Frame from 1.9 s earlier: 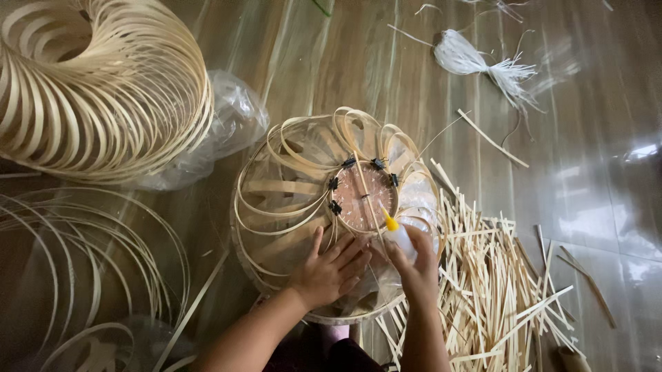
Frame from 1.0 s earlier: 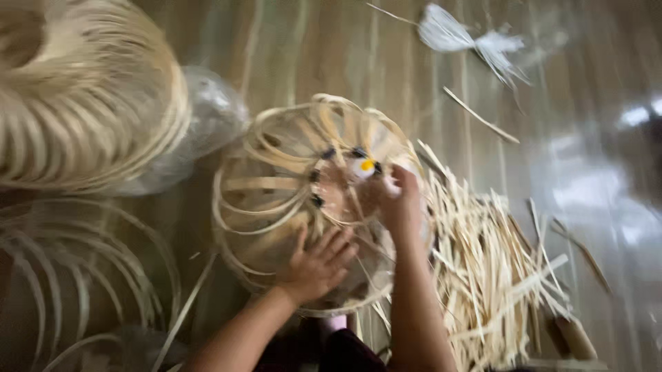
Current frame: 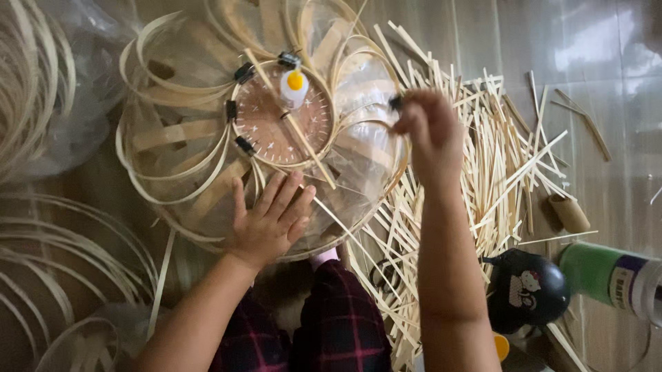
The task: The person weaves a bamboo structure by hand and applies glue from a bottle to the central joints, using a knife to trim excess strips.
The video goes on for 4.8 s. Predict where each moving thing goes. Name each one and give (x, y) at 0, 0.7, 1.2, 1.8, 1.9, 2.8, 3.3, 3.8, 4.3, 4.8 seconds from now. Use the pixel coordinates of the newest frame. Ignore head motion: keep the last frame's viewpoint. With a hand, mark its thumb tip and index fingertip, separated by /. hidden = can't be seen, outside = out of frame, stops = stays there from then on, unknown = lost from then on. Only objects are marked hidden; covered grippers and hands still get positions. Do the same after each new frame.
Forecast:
round woven bamboo frame on mold: (264, 124) (261, 135) (258, 138) (256, 140) (260, 136) (269, 130) (275, 122) (276, 122) (260, 125) (260, 118)
black binder clip: (396, 103) (263, 166) (253, 159) (266, 151) stops
left hand: (306, 214)/(311, 186) (302, 216)/(303, 190) (305, 213)/(307, 184) (305, 211)/(302, 181) (303, 210)/(303, 181) (308, 203)/(308, 173) (310, 200)/(310, 172) (311, 202)/(313, 172) (302, 204)/(304, 168) (222, 273)/(233, 251)
right hand: (405, 108)/(403, 96) (271, 168)/(273, 158) (267, 166)/(262, 153) (408, 240)/(406, 234) (401, 239)/(390, 235) (411, 193)/(416, 185) (413, 193)/(408, 203) (442, 214)/(439, 210) (400, 284)/(395, 263) (286, 283)/(289, 278)

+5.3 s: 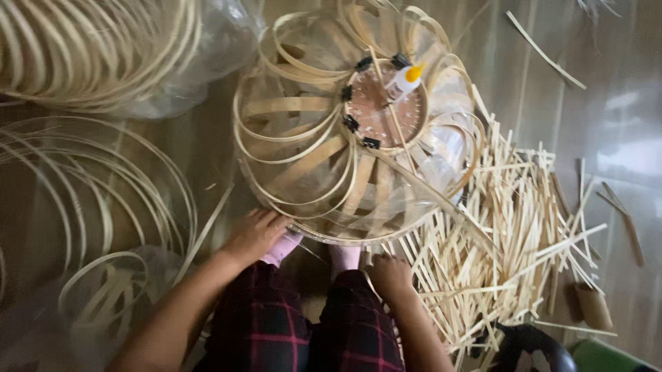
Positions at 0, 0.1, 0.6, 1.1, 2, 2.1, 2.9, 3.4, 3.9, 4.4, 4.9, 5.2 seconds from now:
round woven bamboo frame on mold: (358, 122) (357, 124) (366, 118) (375, 121) (376, 116) (374, 114) (377, 117) (372, 114) (375, 116) (375, 116) (375, 116) (383, 114)
knife with wooden handle: hidden hidden (392, 275) (398, 287) (372, 262) (363, 258) (386, 269) (353, 254) (347, 267) (344, 261) (343, 247) (336, 235)
left hand: (285, 233)/(292, 216) (289, 231)/(293, 214) (315, 232)/(323, 222) (316, 229)/(325, 216) (315, 230)/(322, 216) (309, 235)/(313, 225) (305, 231)/(318, 217) (305, 237)/(314, 221) (376, 279)/(392, 278) (370, 266)/(388, 266) (373, 243)/(387, 240) (362, 221)/(373, 217)
right hand: (366, 273)/(373, 269) (367, 279)/(379, 276) (379, 280)/(394, 270) (390, 295)/(394, 282) (355, 257)/(365, 249) (345, 253)/(355, 246) (372, 265)/(380, 255) (329, 251)/(330, 248) (400, 240)/(399, 214) (441, 267)/(453, 249) (374, 260)/(381, 249) (364, 234)/(363, 219)

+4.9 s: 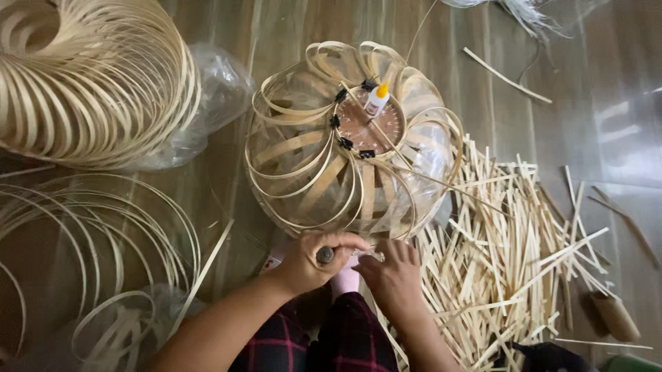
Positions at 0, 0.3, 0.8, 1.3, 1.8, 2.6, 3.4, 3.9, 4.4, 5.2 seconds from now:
knife with wooden handle: (325, 254) (317, 244) (341, 275) (296, 232) (321, 268) (333, 253) (310, 247) (298, 246) (302, 237) (323, 260)
left hand: (351, 248)/(362, 244) (340, 230)/(347, 225) (364, 273)/(375, 267) (321, 221)/(327, 215) (351, 258)/(359, 255) (363, 257)/(374, 253) (340, 233)/(345, 224) (329, 235)/(331, 223) (328, 218)/(332, 212) (353, 249)/(357, 244)
right hand: (361, 271)/(366, 260) (352, 250)/(349, 237) (336, 273)/(332, 259) (351, 268)/(353, 256) (361, 270)/(355, 249) (360, 266)/(355, 251) (417, 256)/(414, 260) (357, 259)/(360, 261) (370, 244)/(369, 244) (358, 248)/(364, 245)

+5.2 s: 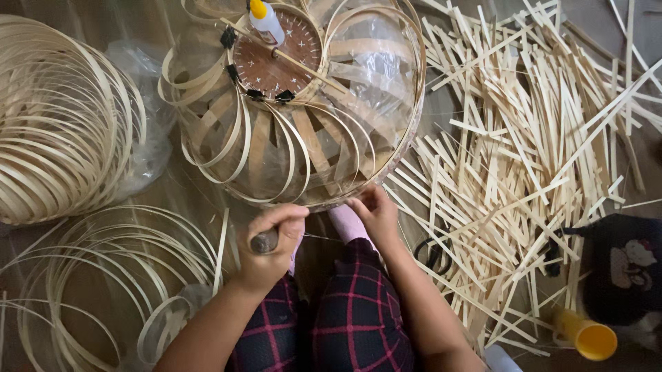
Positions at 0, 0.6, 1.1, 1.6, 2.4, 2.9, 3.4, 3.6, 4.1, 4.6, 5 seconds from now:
knife with wooden handle: (264, 242) (259, 234) (309, 254) (348, 230) (390, 214) (400, 215) (367, 245) (375, 252) (380, 257) (434, 232) (411, 232)
left hand: (298, 217)/(302, 211) (287, 208)/(288, 195) (344, 244)/(350, 239) (354, 247)/(356, 208) (308, 236)/(326, 202) (308, 236)/(325, 202) (307, 234)/(326, 202) (304, 228)/(327, 202) (308, 236)/(326, 204) stops
right hand: (349, 199)/(356, 193) (344, 198)/(350, 199) (344, 196)/(347, 199) (337, 232)/(330, 216) (366, 214)/(369, 203) (379, 212)/(383, 202) (346, 245)/(343, 233) (357, 254)/(358, 238) (362, 255)/(360, 247) (394, 226)/(401, 214) (400, 230)/(410, 227)

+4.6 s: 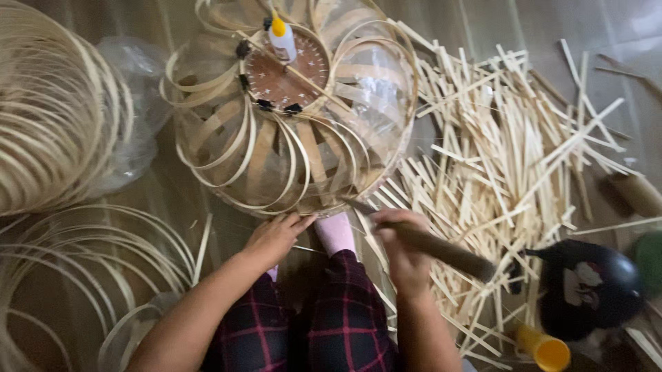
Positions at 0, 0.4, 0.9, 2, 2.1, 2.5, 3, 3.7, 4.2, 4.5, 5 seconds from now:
round woven bamboo frame on mold: (293, 101) (292, 100) (296, 100) (278, 121) (278, 121) (278, 121) (278, 121) (278, 121) (274, 128) (279, 128) (263, 132)
knife with wooden handle: (422, 240) (390, 246) stops
few thin bamboo strips: hidden hidden hidden hidden hidden hidden hidden (328, 217) (400, 186) (387, 195) (366, 209)
left hand: (294, 241)/(316, 215) (298, 241)/(312, 217) (293, 237)/(304, 213) (226, 256)/(217, 238) (227, 256)/(220, 240) (216, 244)/(211, 229) (279, 220)/(286, 203) (303, 208)/(307, 203) (271, 209)/(270, 187) (281, 216)/(266, 177) (268, 200)/(243, 167)
right hand: (385, 234)/(392, 223) (381, 244)/(390, 242) (398, 167)/(391, 164) (404, 228)/(408, 219) (403, 222)/(409, 206) (421, 214)/(426, 213) (454, 183)/(454, 183) (330, 214)/(330, 209) (368, 179)/(357, 177) (373, 145)/(370, 138) (359, 176)/(358, 167)

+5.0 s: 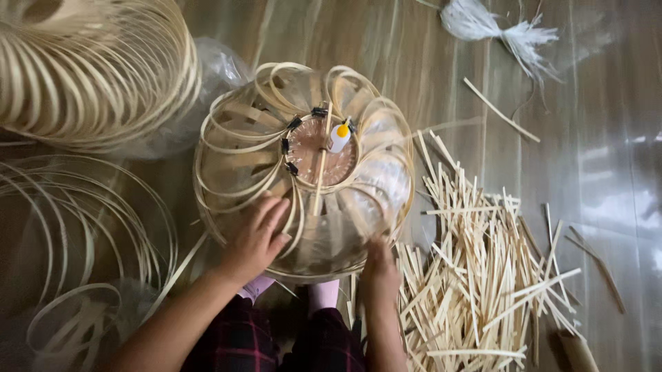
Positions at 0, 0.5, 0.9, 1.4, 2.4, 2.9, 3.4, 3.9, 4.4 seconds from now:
few thin bamboo strips: (374, 281) (352, 286) (367, 255) (364, 248) (358, 249) (351, 242) (371, 236) (373, 223) (354, 225)
left hand: (291, 236)/(286, 199) (320, 257)/(322, 251) (322, 256)/(327, 246) (341, 268)/(343, 224) (340, 261)/(340, 220) (339, 257)/(340, 220) (337, 254)/(336, 224) (338, 251)/(336, 224) (335, 245)/(338, 221)
right hand: (372, 247)/(374, 238) (339, 285)/(337, 271) (383, 277)/(384, 269) (373, 262)/(374, 251) (368, 274)/(369, 258) (379, 269)/(374, 252) (380, 251)/(375, 246) (364, 218)/(360, 214) (360, 223)/(356, 216)

